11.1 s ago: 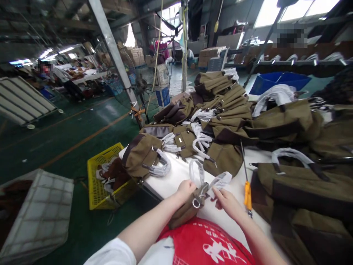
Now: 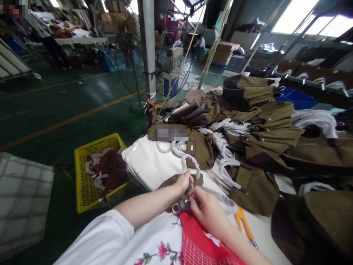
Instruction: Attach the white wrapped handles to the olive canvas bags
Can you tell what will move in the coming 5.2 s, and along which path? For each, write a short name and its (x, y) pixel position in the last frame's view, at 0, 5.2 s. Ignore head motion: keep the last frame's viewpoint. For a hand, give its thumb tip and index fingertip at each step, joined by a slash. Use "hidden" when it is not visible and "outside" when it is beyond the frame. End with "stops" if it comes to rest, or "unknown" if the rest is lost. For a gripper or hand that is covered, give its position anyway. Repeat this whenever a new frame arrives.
olive canvas bag with white handles: (179, 188) (155, 166)
olive canvas bag with white handles: (201, 151) (193, 184)

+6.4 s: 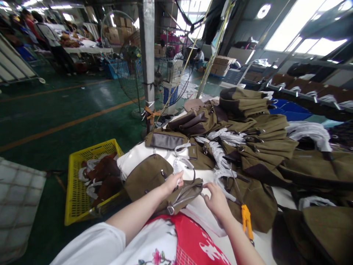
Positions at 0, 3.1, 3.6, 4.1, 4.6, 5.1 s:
olive canvas bag with white handles: (181, 197) (151, 180) (150, 172) stops
olive canvas bag with white handles: (254, 202) (254, 202) (254, 202) (257, 204) (231, 222) (224, 219)
orange air blow gun: (246, 219) (223, 213) (219, 202) stops
left hand: (185, 169)/(179, 181) (157, 208)/(165, 193) (162, 195)/(167, 181) (160, 196)/(165, 186) (205, 200)/(207, 172) (208, 210)/(208, 205)
right hand: (208, 197)/(202, 189) (227, 217)/(226, 228) (224, 204)/(224, 200) (231, 194)/(232, 198) (245, 235)/(238, 209) (263, 259)/(244, 220)

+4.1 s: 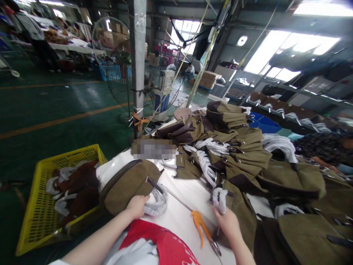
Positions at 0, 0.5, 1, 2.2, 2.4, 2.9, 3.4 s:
olive canvas bag with white handles: (130, 185) (119, 192) stops
olive canvas bag with white handles: (238, 215) (213, 240) (205, 238) (171, 230) (178, 232) (180, 231) (166, 222)
left hand: (142, 211)/(149, 198) (187, 217)/(191, 185) (188, 231)/(189, 224) (185, 200)/(184, 216) (187, 204)/(185, 221) (185, 197)/(182, 214) (184, 220)/(181, 207)
right hand: (215, 206)/(215, 210) (225, 256)/(219, 226) outside/(224, 238) (176, 229)/(174, 236) (195, 225)/(195, 231) (203, 232)/(196, 225) (187, 226)/(188, 225)

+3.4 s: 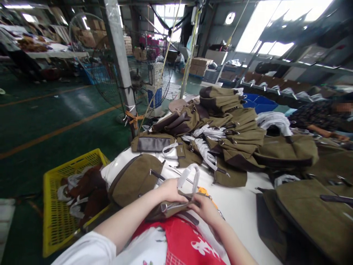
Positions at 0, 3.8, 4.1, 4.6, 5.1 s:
olive canvas bag with white handles: (172, 206) (139, 178) (138, 177) stops
olive canvas bag with white handles: (189, 155) (189, 155) (188, 153) (188, 158) (180, 174)
orange air blow gun: (204, 193) (212, 193) hidden hidden hidden
left hand: (188, 202)/(184, 191) (161, 202)/(158, 187) (162, 202)/(159, 187) (162, 200)/(160, 187) (174, 182)/(172, 173)
right hand: (192, 207)/(192, 206) (204, 189)/(204, 190) (179, 163)/(178, 160) (176, 167)/(175, 167) (194, 155)/(188, 158)

